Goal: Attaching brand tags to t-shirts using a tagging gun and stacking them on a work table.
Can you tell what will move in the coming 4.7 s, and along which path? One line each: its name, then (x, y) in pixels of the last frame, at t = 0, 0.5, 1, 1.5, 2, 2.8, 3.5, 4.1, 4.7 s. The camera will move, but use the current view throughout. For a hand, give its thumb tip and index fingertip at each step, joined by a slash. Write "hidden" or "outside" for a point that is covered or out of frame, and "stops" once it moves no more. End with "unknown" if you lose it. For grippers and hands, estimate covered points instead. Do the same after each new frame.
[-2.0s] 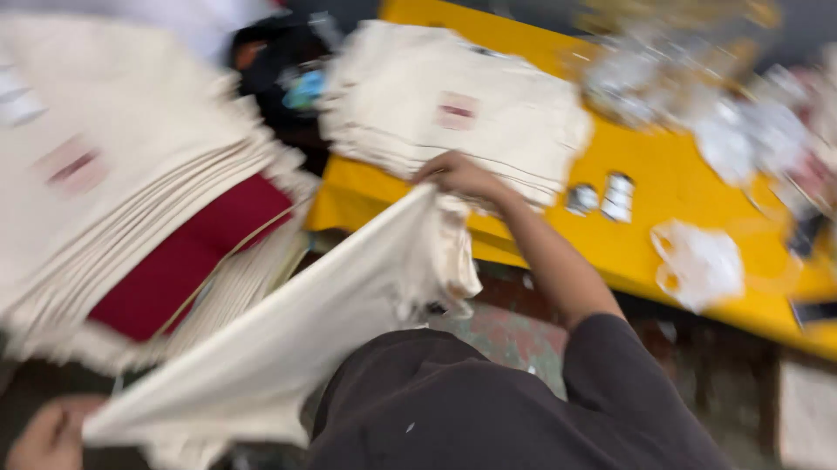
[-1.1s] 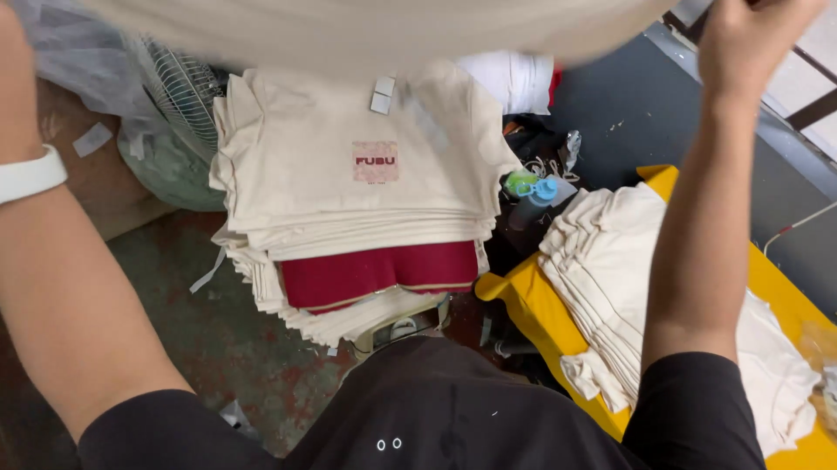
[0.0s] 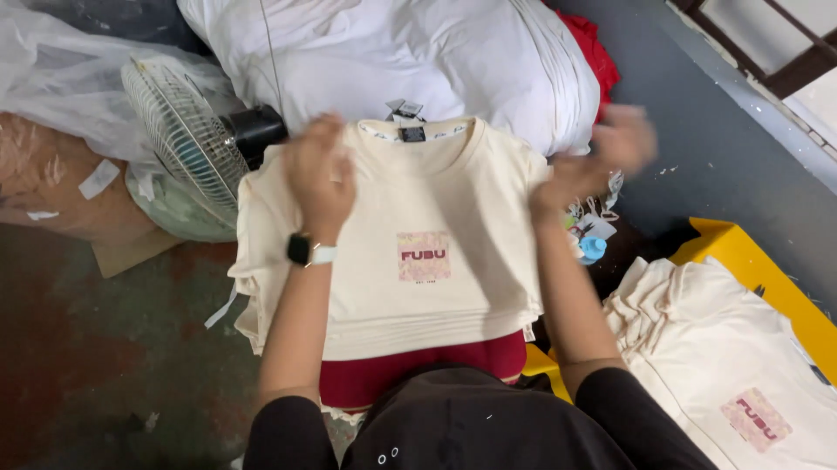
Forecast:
left hand: (339, 170)/(337, 134) (344, 202)/(339, 193) unknown
right hand: (546, 170)/(573, 139) (499, 190)/(514, 171) (705, 427)/(711, 425) outside outside outside outside outside outside

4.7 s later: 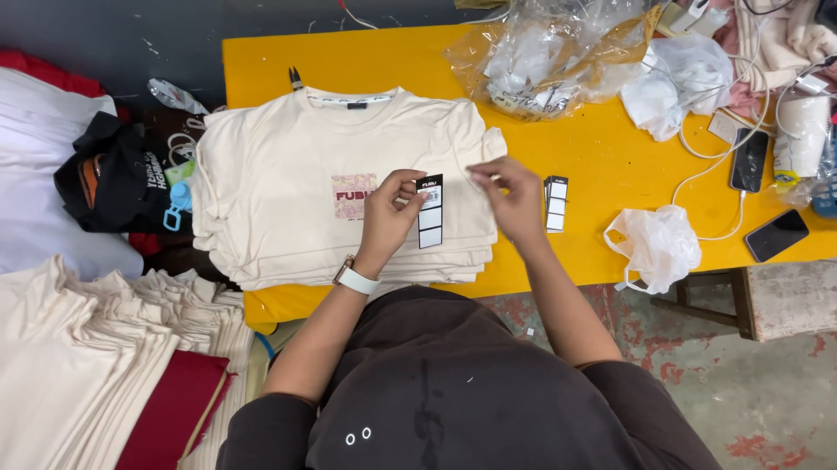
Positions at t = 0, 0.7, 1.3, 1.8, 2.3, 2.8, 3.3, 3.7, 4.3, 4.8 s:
small barcode tag: (429, 192) hidden hidden (369, 148) (369, 148) (376, 143) (378, 140) (360, 134) (351, 132) (360, 143)
long black and white hang tag: (430, 215) (374, 187) (330, 166) (358, 175) (358, 175) (361, 170) (364, 164) (367, 159) (364, 157) (371, 168)
thin black tag string: (460, 170) (395, 171) hidden hidden hidden hidden hidden hidden hidden hidden
left hand: (423, 195)/(421, 174) (385, 191)/(393, 176) (372, 178)/(376, 183) (349, 117)/(350, 104) (357, 117)/(357, 110) (364, 176)/(377, 171) (382, 167)/(387, 169) (356, 132)/(356, 124) (334, 117)/(336, 113) (345, 131)/(348, 130)
right hand: (472, 171)/(473, 167) (400, 181)/(399, 181) (378, 167)/(375, 166) (387, 105)/(380, 93) (371, 113)/(363, 92) (381, 113)/(372, 96) (373, 116)/(373, 95) (343, 104)/(341, 100) (330, 101)/(330, 104) (337, 114)/(342, 123)

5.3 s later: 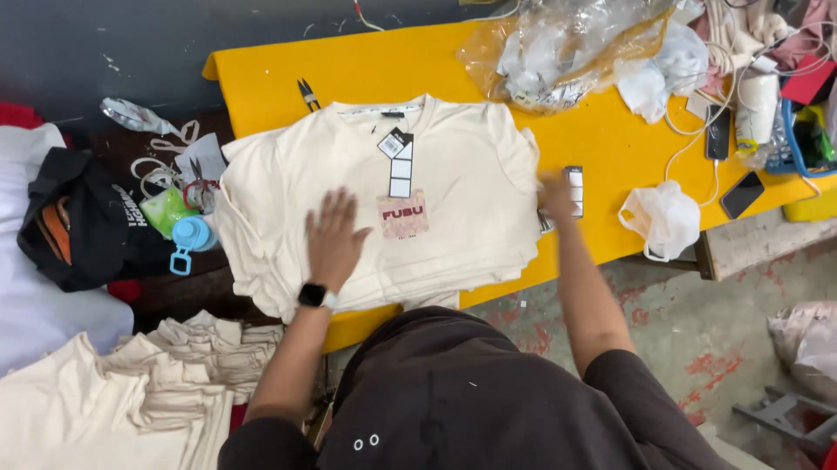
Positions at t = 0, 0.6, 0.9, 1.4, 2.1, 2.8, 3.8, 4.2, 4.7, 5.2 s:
cream FUBU t-shirt: (392, 198) (401, 202) (404, 202) (408, 210) (394, 195) (390, 199) (398, 205) stops
black thread snips: (309, 95) (309, 95) (309, 95) (309, 95) (303, 88) (515, 192) (523, 208) stops
left hand: (367, 223)/(350, 194) (254, 307)/(248, 308) (278, 283)/(274, 287) (276, 296)/(263, 298) (311, 81)/(291, 90) (528, 198)/(517, 187) (532, 229)/(519, 209) (534, 228)/(521, 210) (532, 218)/(519, 212) (529, 215)/(519, 212)
right hand: (547, 173)/(554, 162) (546, 204)/(552, 207) (535, 212)/(541, 207) (541, 199)/(539, 194) (526, 200)/(531, 207) (535, 212)/(533, 206) (538, 206)/(537, 205) (530, 211)/(531, 207) (534, 208)/(534, 207) (536, 204)/(537, 206)

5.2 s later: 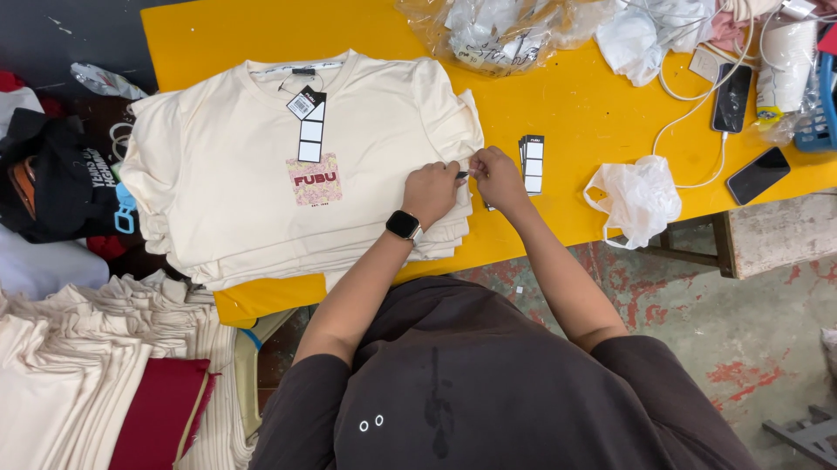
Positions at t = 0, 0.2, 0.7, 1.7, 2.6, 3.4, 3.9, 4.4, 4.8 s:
black thread snips: (462, 175) (462, 174) (464, 173) (466, 174) (449, 163) (444, 155) (442, 155) (449, 169) (456, 171)
left hand: (460, 180)/(452, 177) (461, 179)/(453, 177) (463, 177)/(452, 177) (464, 178)/(454, 178) (456, 171)/(453, 167) (456, 162)/(453, 159) (456, 162)/(454, 159) (455, 173)/(445, 171) (457, 175)/(449, 171)

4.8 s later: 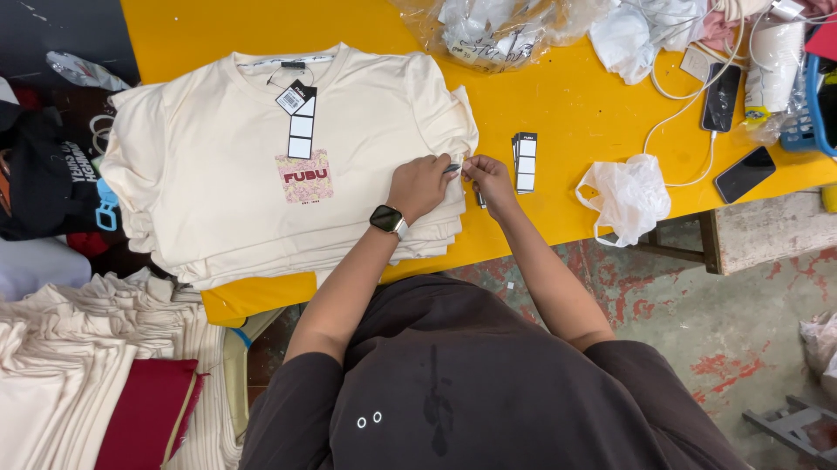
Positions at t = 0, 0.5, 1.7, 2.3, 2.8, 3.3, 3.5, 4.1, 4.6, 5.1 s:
black thread snips: (451, 168) (442, 162) (440, 157) (441, 155) (457, 149) (450, 147) (439, 148) (449, 161) stops
left hand: (453, 173)/(444, 169) (447, 167)/(435, 167) (444, 161)/(434, 164) (441, 158)/(435, 164) (462, 155)/(456, 151) (460, 153)/(455, 150) (455, 150)/(452, 149) (452, 170)/(444, 159) (449, 162)/(439, 163) (451, 166)/(445, 154)

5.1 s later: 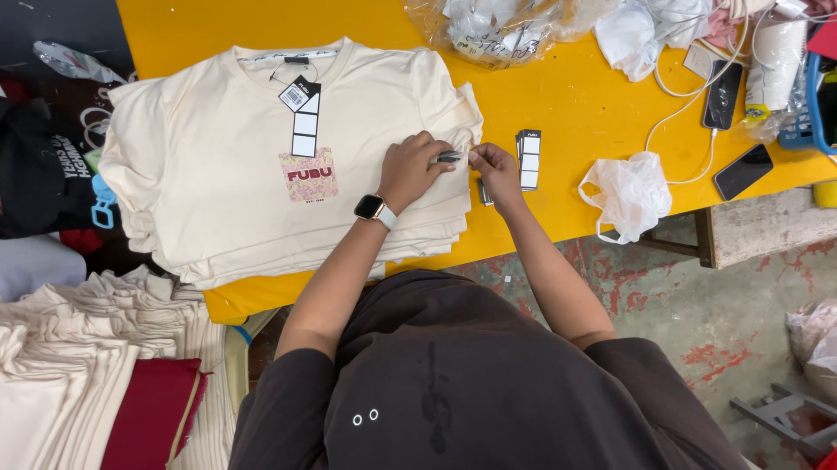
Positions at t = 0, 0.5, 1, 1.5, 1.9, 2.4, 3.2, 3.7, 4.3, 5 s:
black thread snips: (449, 157) (451, 148) (438, 138) (436, 140) (446, 139) (451, 158) (434, 141) (442, 145) (450, 158) (446, 138)

